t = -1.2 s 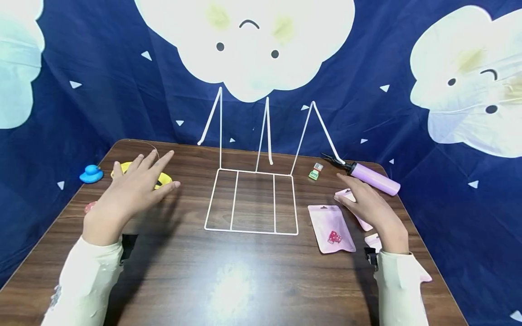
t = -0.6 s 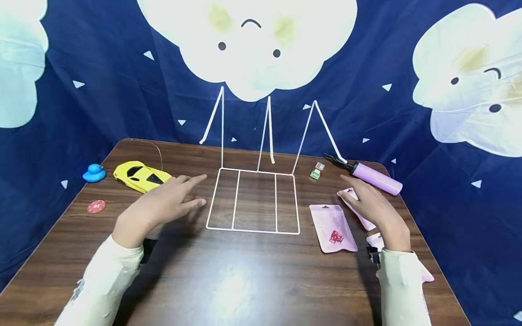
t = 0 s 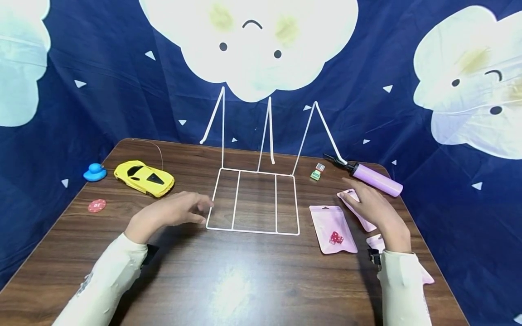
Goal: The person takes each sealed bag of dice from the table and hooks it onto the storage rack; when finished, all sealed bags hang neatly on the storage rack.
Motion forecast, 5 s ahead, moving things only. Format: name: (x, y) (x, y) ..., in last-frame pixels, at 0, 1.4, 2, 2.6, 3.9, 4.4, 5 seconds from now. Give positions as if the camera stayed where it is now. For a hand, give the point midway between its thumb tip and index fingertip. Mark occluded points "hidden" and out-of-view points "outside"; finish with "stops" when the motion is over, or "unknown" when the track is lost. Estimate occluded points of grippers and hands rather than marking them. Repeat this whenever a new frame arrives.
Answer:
left hand: (201, 216) (201, 228) stops
right hand: (336, 188) (354, 195) (363, 199) (371, 203) (374, 207) (372, 208) (375, 212)

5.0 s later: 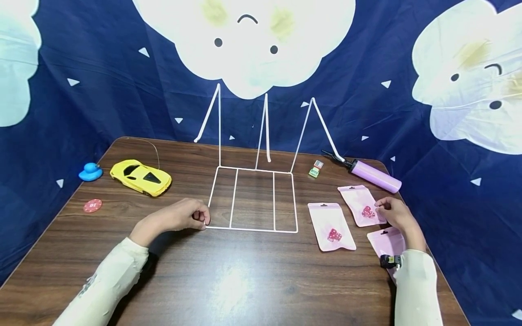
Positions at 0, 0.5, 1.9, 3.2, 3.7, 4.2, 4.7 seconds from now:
pink sealed bag of red dice: (363, 206) (361, 206) (365, 185) (385, 162) (393, 172) (396, 173) (393, 178)
right hand: (373, 209) (374, 209) (376, 187) (401, 169) (411, 182) (416, 186) (411, 191)

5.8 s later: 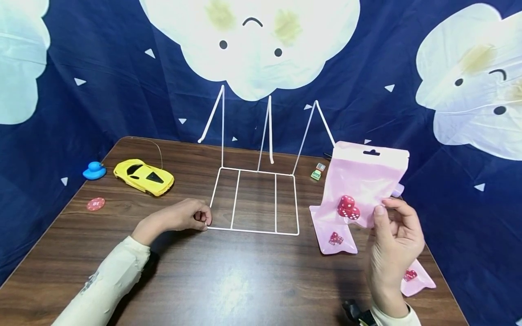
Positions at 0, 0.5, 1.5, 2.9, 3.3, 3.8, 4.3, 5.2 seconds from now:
pink sealed bag of red dice: (362, 185) (331, 185) (299, 186) (283, 193) (271, 192) (261, 191) (238, 187) (213, 179)
left hand: (199, 229) (198, 228) (199, 229) (181, 214) (167, 205) (160, 203) stops
right hand: (374, 203) (347, 199) (317, 200) (305, 204) (294, 203) (283, 201) (263, 196) (239, 188)

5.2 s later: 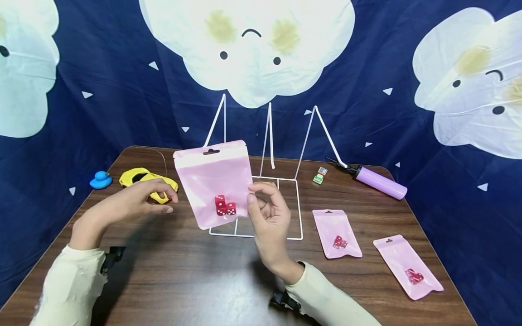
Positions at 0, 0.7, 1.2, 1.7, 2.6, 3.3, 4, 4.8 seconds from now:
pink sealed bag of red dice: (215, 184) (206, 183) (208, 182) (213, 177) (209, 152) stops
left hand: (166, 208) (163, 208) (164, 209) (164, 209) (163, 209) (165, 211) (177, 215) (192, 224)
right hand: (241, 193) (232, 190) (232, 189) (236, 186) (241, 186) (247, 191) (259, 195) (270, 198)

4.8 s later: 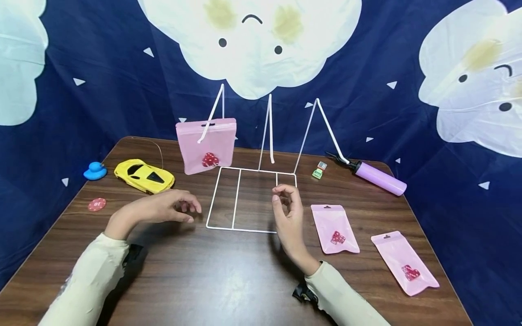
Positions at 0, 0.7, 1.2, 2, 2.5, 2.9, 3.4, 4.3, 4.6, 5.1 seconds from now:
left hand: (188, 219) (195, 225) (198, 225) stops
right hand: (269, 193) (277, 193) (285, 193) (288, 196) (292, 197) (298, 201) (311, 203) (330, 209) (335, 211) (344, 216)

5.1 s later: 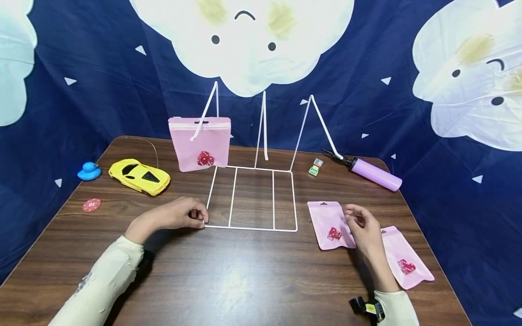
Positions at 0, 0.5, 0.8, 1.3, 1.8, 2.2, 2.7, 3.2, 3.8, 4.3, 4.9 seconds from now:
pink sealed bag of red dice: (331, 225) (331, 225) (331, 225) (331, 225) (331, 226) (333, 228) (333, 226) (342, 210) (353, 200) (364, 199) (378, 194)
right hand: (340, 213) (346, 219) (345, 222) (343, 224) (341, 226) (342, 229) (344, 220) (352, 210) (367, 205) (381, 205) (392, 205)

